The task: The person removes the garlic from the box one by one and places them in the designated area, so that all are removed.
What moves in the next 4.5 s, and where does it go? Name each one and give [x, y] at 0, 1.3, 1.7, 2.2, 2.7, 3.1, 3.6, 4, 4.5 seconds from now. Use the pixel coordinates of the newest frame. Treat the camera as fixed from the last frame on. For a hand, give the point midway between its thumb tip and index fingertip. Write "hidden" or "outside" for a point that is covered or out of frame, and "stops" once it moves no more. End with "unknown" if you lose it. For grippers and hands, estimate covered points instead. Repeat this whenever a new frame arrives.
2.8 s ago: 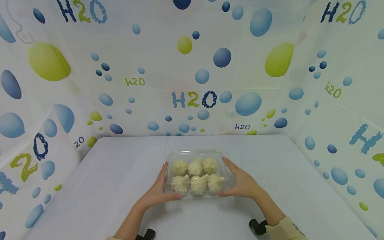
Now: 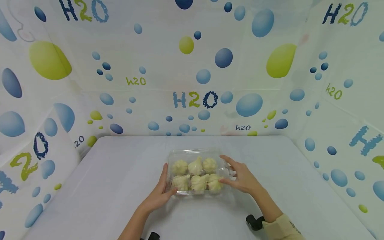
clear plastic box's hinged lid: [197, 171] [197, 157] [197, 147] [197, 142] [196, 138] [196, 134] [195, 134] [196, 139] [196, 146]
right hand: [214, 168] [217, 156] [218, 145] [218, 141] [218, 139] [220, 134] [217, 137] [213, 142] [214, 145]

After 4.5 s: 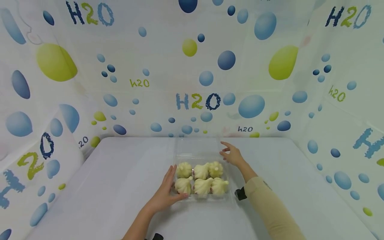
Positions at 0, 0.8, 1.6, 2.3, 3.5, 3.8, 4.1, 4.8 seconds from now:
right hand: [216, 146] [216, 147] [217, 147] [217, 147] [203, 151] [199, 153] [193, 154] [183, 157]

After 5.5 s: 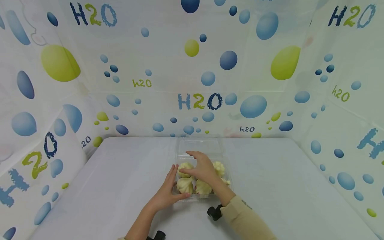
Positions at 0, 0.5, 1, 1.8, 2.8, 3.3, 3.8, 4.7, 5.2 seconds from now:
white garlic bulb: [185, 170] [185, 170] [185, 170] [184, 170] [186, 163] [189, 159] [194, 157] [210, 153] [222, 152]
right hand: [178, 161] [176, 165] [176, 166] [177, 170] [179, 163] [182, 158] [186, 156] [204, 151] [215, 150]

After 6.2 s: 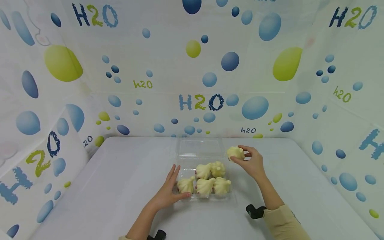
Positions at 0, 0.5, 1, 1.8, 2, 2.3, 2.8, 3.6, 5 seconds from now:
white garlic bulb: [235, 155] [239, 157] [241, 159] [241, 163] stops
right hand: [230, 152] [235, 154] [236, 157] [236, 161] [236, 161] [235, 163] [234, 163] [235, 160] [237, 151]

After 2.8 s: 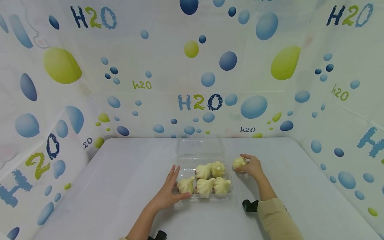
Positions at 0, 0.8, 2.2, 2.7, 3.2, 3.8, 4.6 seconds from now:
right hand: [234, 163] [235, 159] [237, 151] [233, 152] [226, 152] [215, 155] [207, 158]

